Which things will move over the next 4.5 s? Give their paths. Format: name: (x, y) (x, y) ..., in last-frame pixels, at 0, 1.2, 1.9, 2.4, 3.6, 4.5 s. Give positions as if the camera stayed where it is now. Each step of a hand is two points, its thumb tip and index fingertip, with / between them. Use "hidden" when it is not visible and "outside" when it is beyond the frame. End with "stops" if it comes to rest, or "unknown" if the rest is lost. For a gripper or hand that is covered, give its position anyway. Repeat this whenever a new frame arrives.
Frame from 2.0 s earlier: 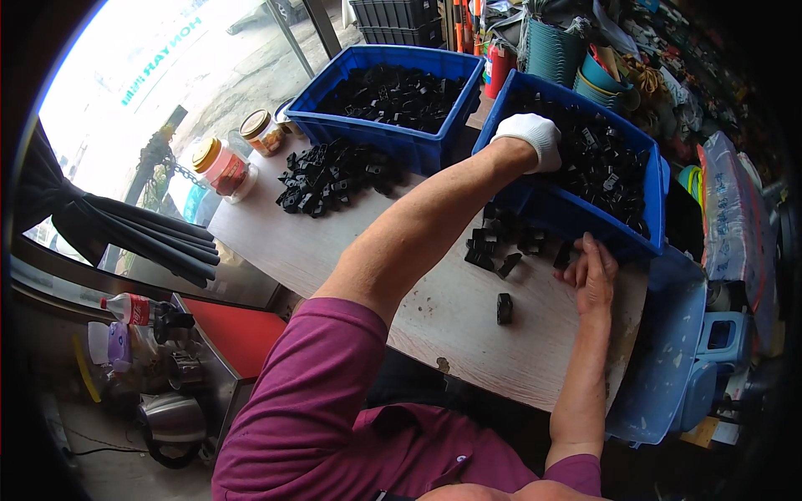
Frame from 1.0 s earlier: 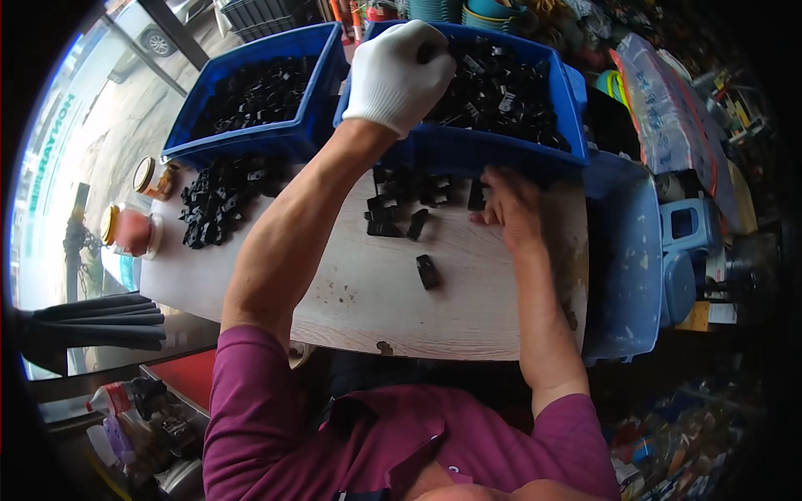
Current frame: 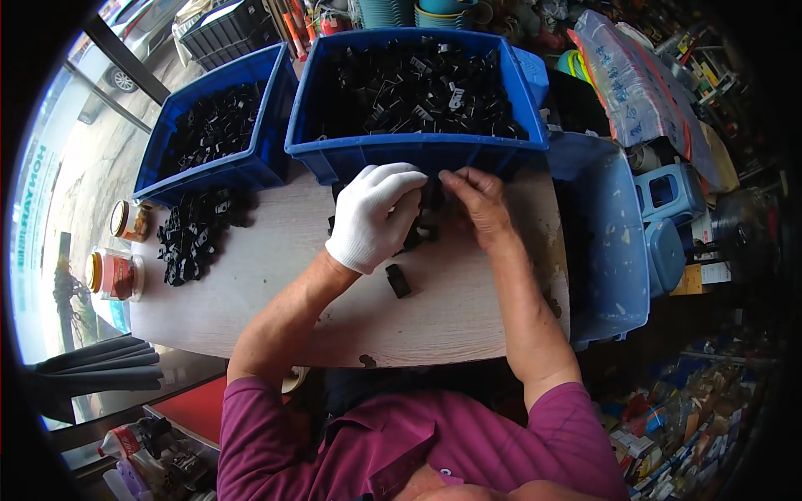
handful of black plastic parts: (393, 208) (372, 179) hidden hidden hidden hidden
handful of black plastic parts: hidden hidden (433, 107) (426, 110) (403, 133) hidden
left hand: (413, 193)/(422, 180) (408, 160)/(414, 139) (425, 132)/(442, 83) (410, 122)/(433, 91) (412, 157)/(441, 131) (357, 243)/(364, 224)
right hand: (446, 165)/(446, 183) (424, 195)/(423, 184) (438, 181)/(436, 177) (438, 179)/(435, 178) (441, 172)/(441, 183) (457, 160)/(459, 174)

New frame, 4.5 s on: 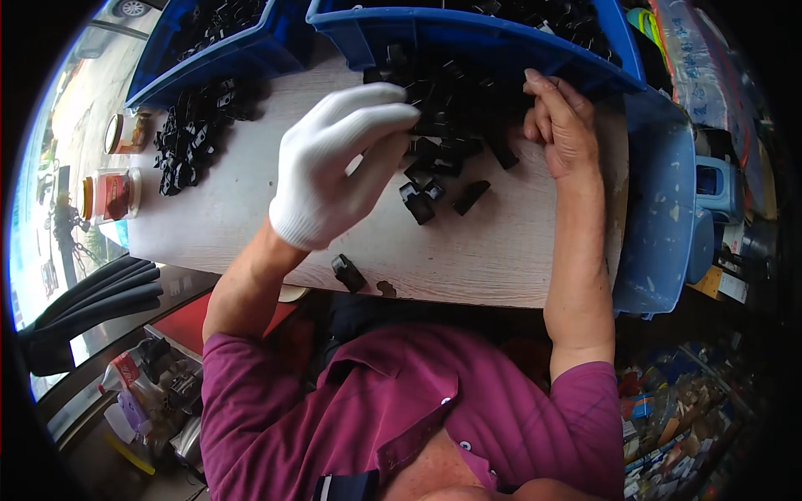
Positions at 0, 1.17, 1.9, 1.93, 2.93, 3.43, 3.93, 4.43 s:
handful of black plastic parts: hidden hidden (520, 12) (513, 10) (508, 6) outside outside (427, 17)
left hand: (394, 142)/(407, 118) (431, 103)/(444, 38) (509, 27)/outside (506, 27)/outside (492, 8)/outside (482, 5)/outside outside (406, 36)/outside
right hand: (531, 68)/(529, 86) (530, 68)/(528, 91) (522, 68)/(516, 86) (512, 73)/(508, 90) (500, 70)/(498, 92) (500, 65)/(496, 89) (511, 70)/(508, 93) (522, 72)/(518, 92)

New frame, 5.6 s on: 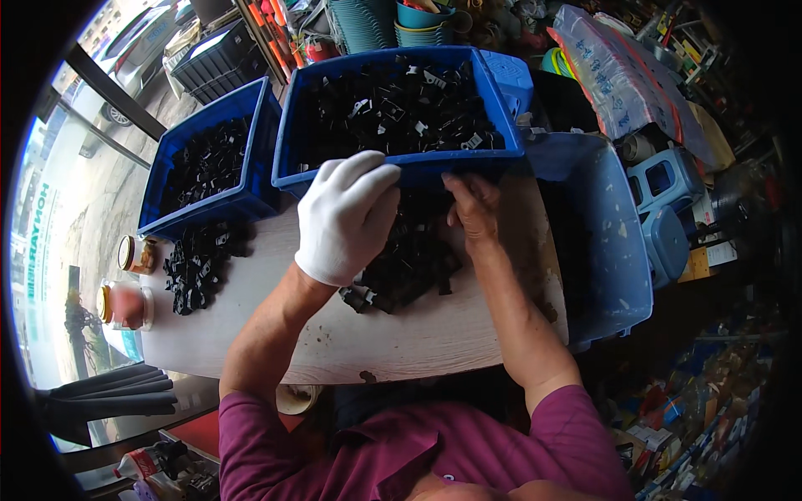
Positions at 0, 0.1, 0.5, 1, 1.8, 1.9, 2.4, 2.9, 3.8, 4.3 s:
handful of black plastic parts: hidden hidden (462, 122) (450, 123) (436, 116) (436, 114) (429, 112) (422, 94) (408, 218) hidden
left hand: (393, 189)/(400, 170) (398, 161)/(402, 132) (462, 142)/(467, 97) (438, 140)/(452, 109) (425, 132)/(424, 113) (424, 129)/(419, 111) (415, 125)/(413, 115) (415, 97)/(422, 86) (403, 232)/(418, 201) (366, 217)/(379, 196)
right hand: (442, 178)/(447, 191) (444, 178)/(448, 188) (436, 185)/(443, 195) (439, 182)/(446, 193) (426, 195)/(434, 203) (432, 187)/(439, 195) (437, 182)/(443, 189) (439, 181)/(445, 190) (444, 179)/(447, 185) (453, 173)/(462, 181)

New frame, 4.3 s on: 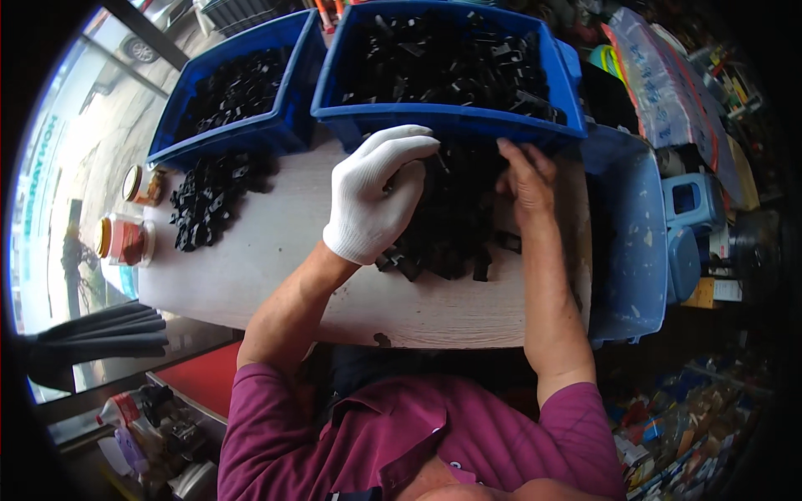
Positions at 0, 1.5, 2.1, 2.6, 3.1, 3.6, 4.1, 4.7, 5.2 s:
black plastic buckle frame: hidden (347, 230) (359, 240) (358, 242) (350, 247) (351, 247) (349, 250) (360, 254) (346, 254)
black plastic buckle insert: hidden hidden hidden (236, 231) (294, 239) (300, 230) (318, 247) hidden hidden
left hand: (413, 166)/(433, 146) (282, 225)/(301, 208) (230, 238)/(217, 227) (230, 231)/(228, 219) (280, 237)/(282, 230) (290, 234)/(286, 232) (310, 258)/(314, 238) (337, 271)/(347, 257) (224, 245)/(212, 230)
right hand: (502, 140)/(508, 150) (361, 245)/(384, 212) (352, 252)/(368, 238) (354, 253)/(367, 243) (346, 260)/(361, 244) (351, 262)/(362, 242) (350, 263)/(358, 243) (358, 263)/(356, 242) (347, 270)/(352, 249)

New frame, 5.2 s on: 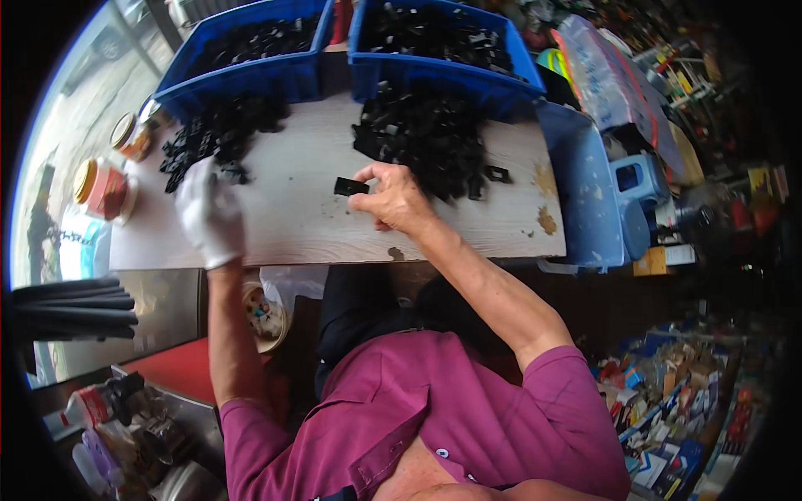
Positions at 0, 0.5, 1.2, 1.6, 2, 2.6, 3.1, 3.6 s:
black plastic buckle frame: (351, 188) (540, 150) hidden hidden hidden hidden hidden hidden
black plastic buckle frame: (497, 174) (497, 174) (489, 182) (486, 187) (478, 200) (457, 213) (458, 217) (465, 214)
black plastic buckle insert: (212, 184) (217, 182) (354, 195) (363, 197) (373, 200) hidden hidden hidden
left hand: (227, 181)/(219, 161) (213, 191)/(207, 173) (346, 208)/(343, 187) (356, 209)/(354, 188) (367, 212)/(365, 191) (437, 221)/(447, 211) (438, 238)/(447, 220) (302, 191)/(296, 173)
right hand: (352, 202)/(354, 186) (532, 155)/(542, 150) (480, 191)/(495, 198) (492, 202)/(490, 175) (481, 212)/(484, 194) (448, 226)/(444, 212) (449, 228)/(446, 216) (465, 221)/(474, 210)

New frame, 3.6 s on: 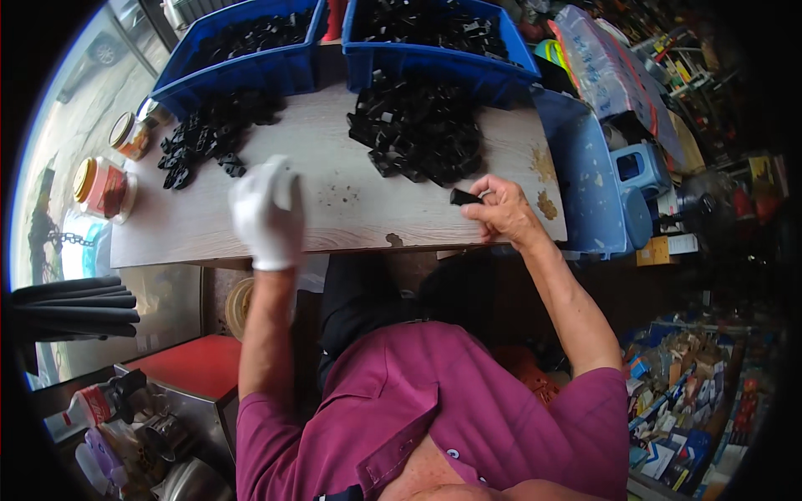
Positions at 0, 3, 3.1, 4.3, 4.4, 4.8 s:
black plastic buckle insert: hidden (233, 153) (233, 151) (266, 157) (266, 155) (276, 154)
left hand: (298, 178)/(291, 161) (235, 160)/(228, 144) (229, 159)/(222, 144) (257, 164)/(259, 152) (259, 163)/(258, 154) (271, 164)/(269, 149)
right hand: (465, 206)/(474, 195) (514, 174)/(519, 170) (527, 163)/(532, 162) (442, 181)/(446, 184) (444, 185)/(448, 189) (434, 199)/(445, 179)

